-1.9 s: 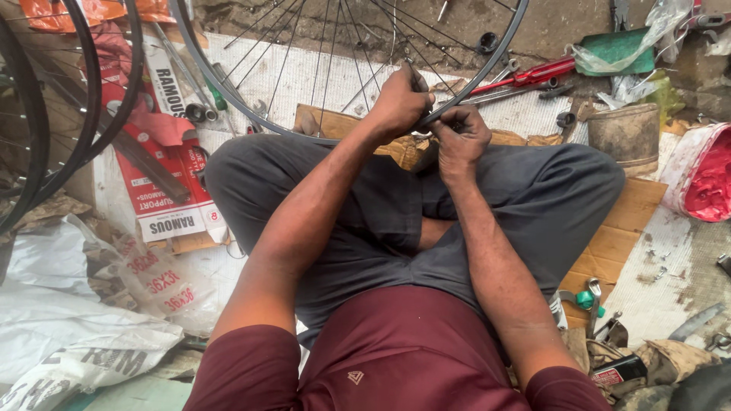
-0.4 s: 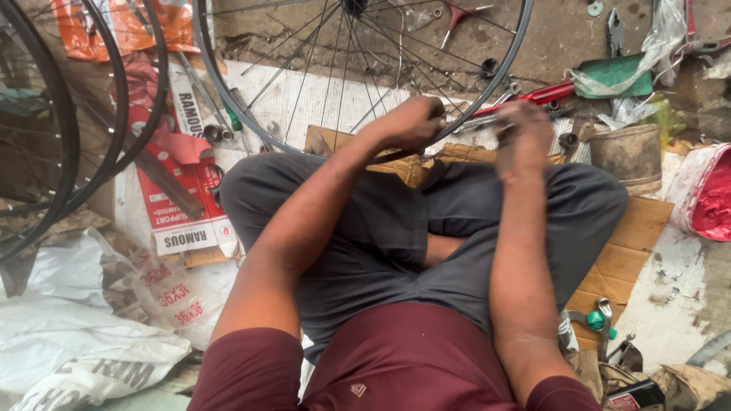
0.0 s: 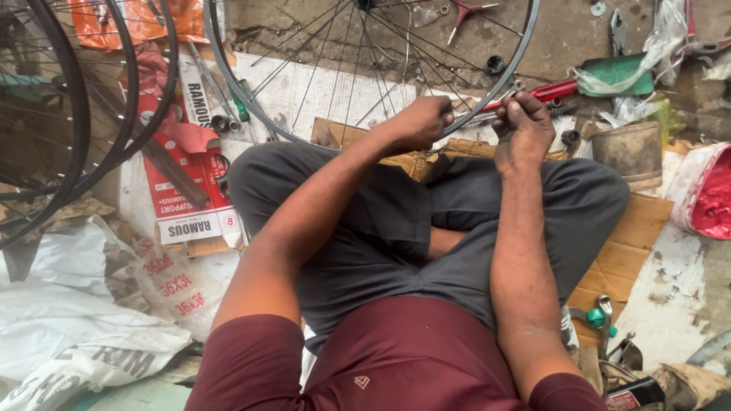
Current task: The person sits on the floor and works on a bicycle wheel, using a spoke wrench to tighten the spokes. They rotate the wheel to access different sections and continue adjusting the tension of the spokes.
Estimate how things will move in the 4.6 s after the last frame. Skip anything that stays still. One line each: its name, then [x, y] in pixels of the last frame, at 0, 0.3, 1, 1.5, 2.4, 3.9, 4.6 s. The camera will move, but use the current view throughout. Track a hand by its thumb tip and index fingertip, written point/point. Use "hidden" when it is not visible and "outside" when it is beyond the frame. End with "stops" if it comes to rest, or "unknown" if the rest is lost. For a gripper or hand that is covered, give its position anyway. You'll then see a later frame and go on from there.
small dark spoke wrench: [503, 119] [515, 123] [484, 134] [466, 136] [457, 131] [462, 127] [464, 132]
left hand: [455, 113]/[448, 119] [454, 112]/[446, 117] [411, 129]/[402, 127] [441, 96]/[436, 89] [446, 109]/[434, 101] [452, 104]/[444, 110] [455, 104]/[443, 111]
right hand: [513, 102]/[520, 97] [531, 99]/[528, 100] [486, 119]/[487, 113] [458, 128]/[466, 123] [448, 125]/[458, 122] [455, 120]/[459, 112] [473, 115]/[478, 103]

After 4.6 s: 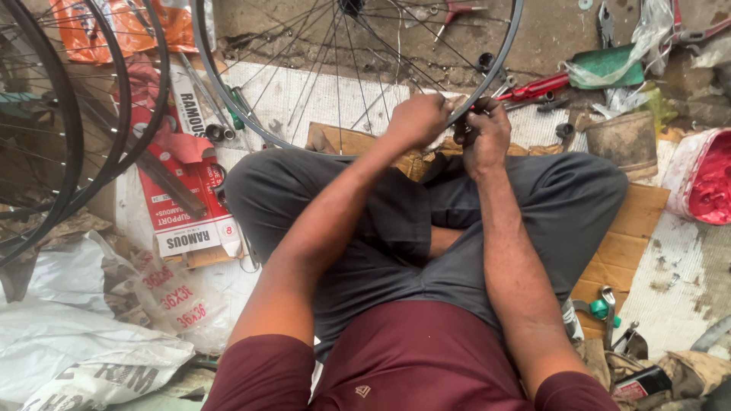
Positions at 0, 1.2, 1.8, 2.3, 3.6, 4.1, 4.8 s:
spoked bicycle wheel: [355, 34] [360, 24] [358, 15] outside outside [393, 33] [382, 39]
left hand: [453, 105]/[440, 113] [454, 107]/[444, 114] [461, 123]/[451, 117] [449, 129]/[448, 103] [461, 70]/[459, 6] [441, 33]/[436, 14] [446, 79]/[438, 74]
right hand: [471, 115]/[476, 104] [475, 111]/[471, 99] [454, 116]/[452, 107] [391, 30]/[390, 3] outside unknown

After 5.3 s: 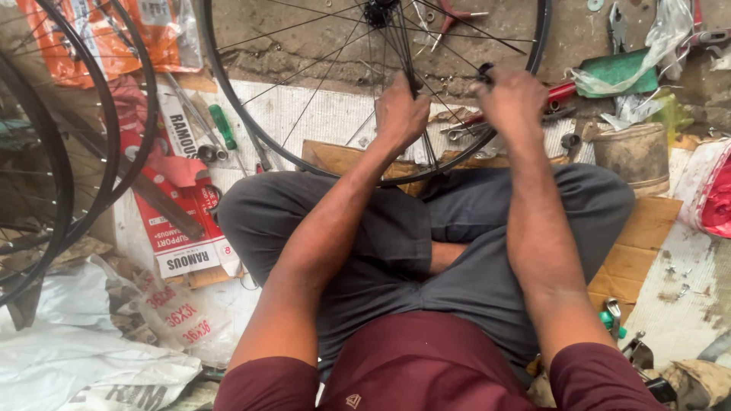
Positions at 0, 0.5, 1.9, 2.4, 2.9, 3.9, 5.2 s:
spoked bicycle wheel: [377, 40] [380, 26] [394, 23] [387, 20] [389, 23] [392, 68] [384, 31]
left hand: [420, 95]/[414, 84] [388, 77]/[383, 71] [356, 49]/[358, 54] [361, 61]/[356, 62] [387, 71]/[381, 69] [386, 58]/[389, 66] [388, 58]/[394, 64]
right hand: [477, 88]/[494, 79] [417, 137]/[433, 135] [477, 33]/[476, 36] [441, 44]/[444, 46] [443, 53]/[457, 47] [475, 86]/[487, 86] [441, 56]/[442, 41]

